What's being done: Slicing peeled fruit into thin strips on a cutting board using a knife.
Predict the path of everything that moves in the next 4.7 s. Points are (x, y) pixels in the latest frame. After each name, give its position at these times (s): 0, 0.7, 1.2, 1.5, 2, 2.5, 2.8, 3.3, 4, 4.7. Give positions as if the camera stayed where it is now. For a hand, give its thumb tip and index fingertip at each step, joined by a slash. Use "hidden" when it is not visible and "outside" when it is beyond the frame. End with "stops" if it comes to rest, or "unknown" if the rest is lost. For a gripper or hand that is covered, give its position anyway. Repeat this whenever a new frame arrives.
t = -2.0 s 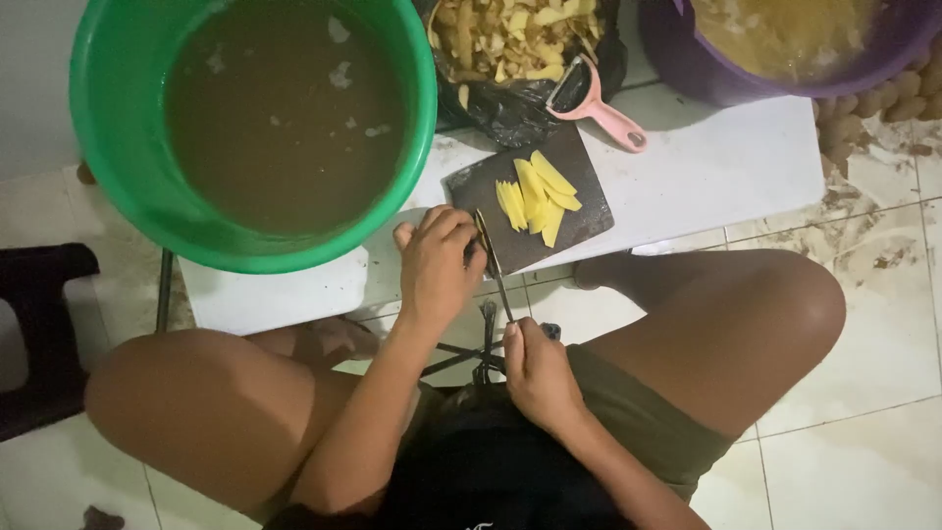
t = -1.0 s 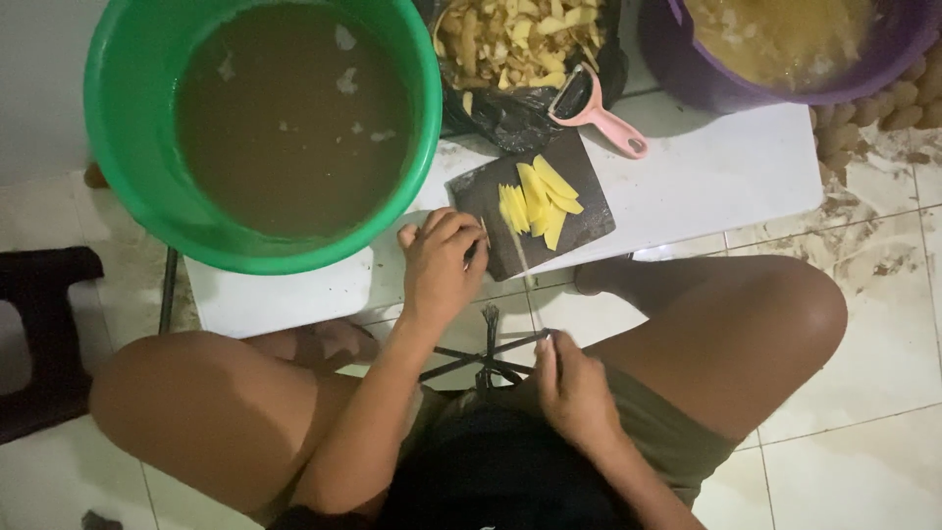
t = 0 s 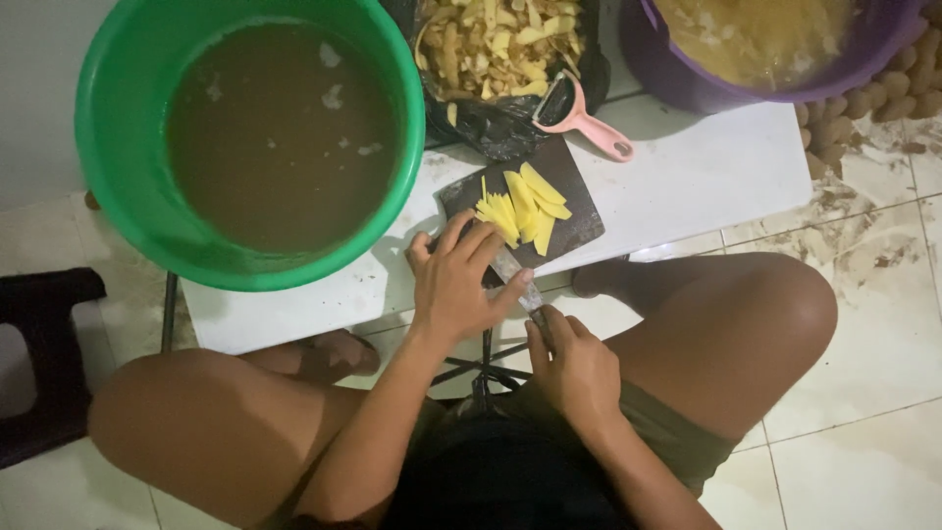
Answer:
kitchen knife: (527, 294) (501, 292) (559, 265) (579, 253) (572, 256) (515, 282) (507, 287) (504, 291) stops
yellow fruit slice: hidden hidden hidden hidden (507, 219) (474, 239) stops
left hand: (531, 271)/(504, 241) (439, 247)/(477, 207) (479, 219)/(499, 210) (504, 202)/(532, 189) (513, 203)/(518, 207) (462, 244)/(459, 240) (469, 244)/(466, 239) (475, 244)/(469, 236) (478, 240)/(468, 230) (468, 245)/(464, 240)
right hand: (531, 328)/(544, 313) (527, 330)/(512, 338) (573, 307)/(541, 315) (590, 303)/(553, 307) (580, 305)/(550, 310) (536, 319)/(520, 329) (527, 330)/(519, 342) (519, 334)/(513, 343) (510, 330)/(510, 349) (512, 343)/(511, 352)

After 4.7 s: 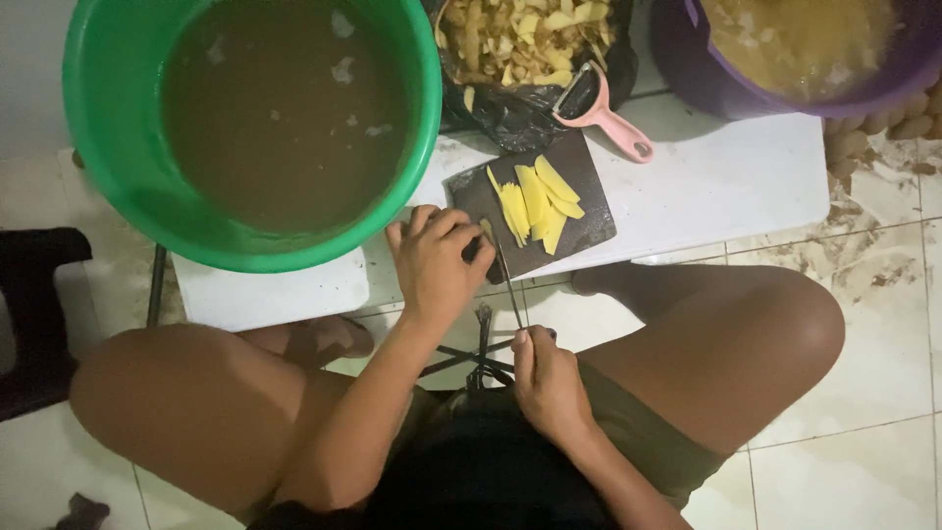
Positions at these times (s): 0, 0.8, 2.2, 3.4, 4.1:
right hand: (521, 343)/(519, 351) (521, 327)/(517, 350) (518, 325)/(511, 350) (518, 330)/(513, 356) (538, 351)/(540, 358)

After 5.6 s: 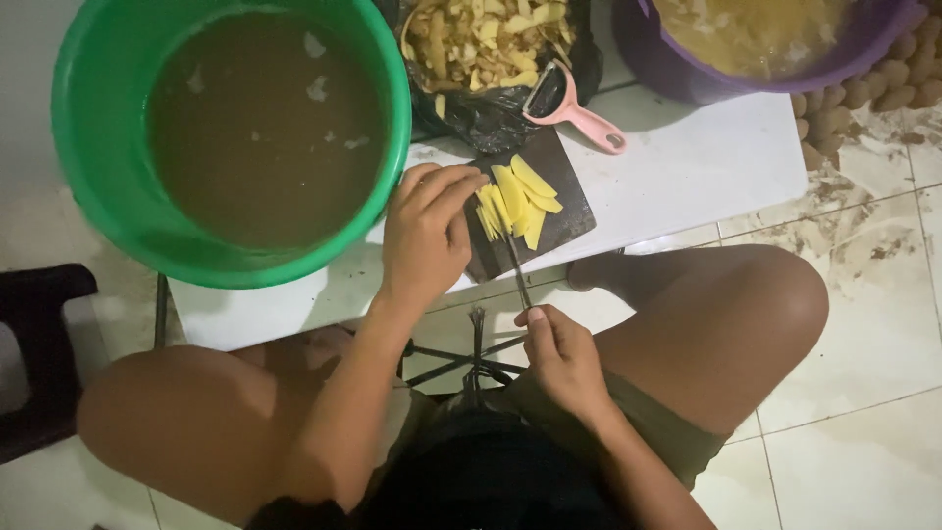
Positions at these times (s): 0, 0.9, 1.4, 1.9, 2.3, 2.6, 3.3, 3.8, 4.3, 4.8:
kitchen knife: (518, 274) (556, 258) (544, 260) (540, 262) (540, 262) (513, 273) (527, 273) (521, 277) (496, 279) (491, 276)
yellow fruit slice: hidden hidden hidden (498, 206) (477, 240) (481, 241) (487, 247) (473, 240) (471, 240) (465, 236)
left hand: (456, 199)/(492, 180) (496, 189)/(503, 190) (502, 177)/(510, 183) (499, 175)/(508, 181) (458, 221)/(469, 221) (457, 237)/(460, 219) (512, 271)/(483, 212) (492, 259)/(468, 206) (463, 246)/(461, 228) (462, 242)/(460, 230)
right hand: (538, 317)/(515, 328) (569, 303)/(535, 316) (562, 307)/(530, 322) (557, 308)/(529, 321) (555, 310)/(526, 322) (533, 316)/(513, 329) (545, 318)/(525, 333) (541, 319)/(521, 331) (519, 316)/(508, 332) (512, 303)/(508, 324)

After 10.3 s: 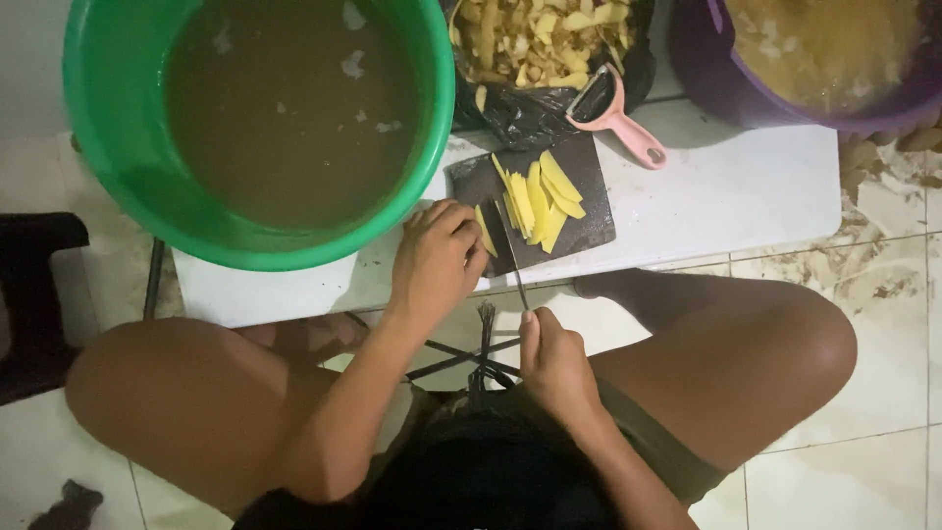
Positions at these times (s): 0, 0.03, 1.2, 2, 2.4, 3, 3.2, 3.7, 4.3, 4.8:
right hand: (532, 316)/(527, 343) (532, 317)/(526, 344) (525, 318)/(524, 340) (530, 316)/(521, 337) (530, 322)/(521, 347) (523, 320)/(518, 348) (520, 314)/(515, 342) (535, 330)/(527, 355) (519, 320)/(519, 343) (543, 340)/(535, 357)

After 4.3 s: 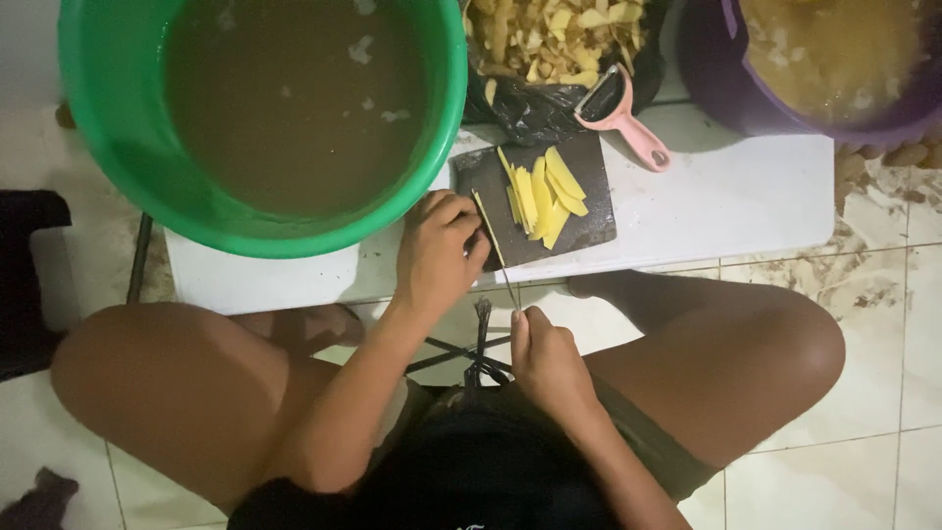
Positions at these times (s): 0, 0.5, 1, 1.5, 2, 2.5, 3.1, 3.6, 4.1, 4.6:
kitchen knife: (505, 274) (527, 287) (534, 288) (530, 293) (498, 287) (534, 265) (618, 248) (621, 248) (563, 259) (522, 266)
yellow fruit slice: (487, 227) (493, 218) (509, 228) stops
yellow fruit slice: hidden hidden hidden hidden (567, 171) (567, 171) (567, 171) (546, 194) (523, 219) (478, 225)
left hand: (480, 229)/(481, 223) (478, 232)/(479, 228) (527, 268)/(511, 243) (541, 270)/(514, 228) (482, 240)/(518, 195) (508, 224)/(518, 193) (550, 196)/(565, 188) (569, 154)/(578, 158) (508, 221)/(526, 217) (467, 211)/(489, 179)
right hand: (520, 315)/(518, 339) (543, 337)/(534, 353) (531, 323)/(546, 316) (529, 319)/(543, 309) (523, 325)/(507, 334) (555, 305)/(525, 318) (622, 296)/(576, 298) (622, 297)/(579, 300) (579, 302)/(543, 312) (538, 312)/(518, 321)

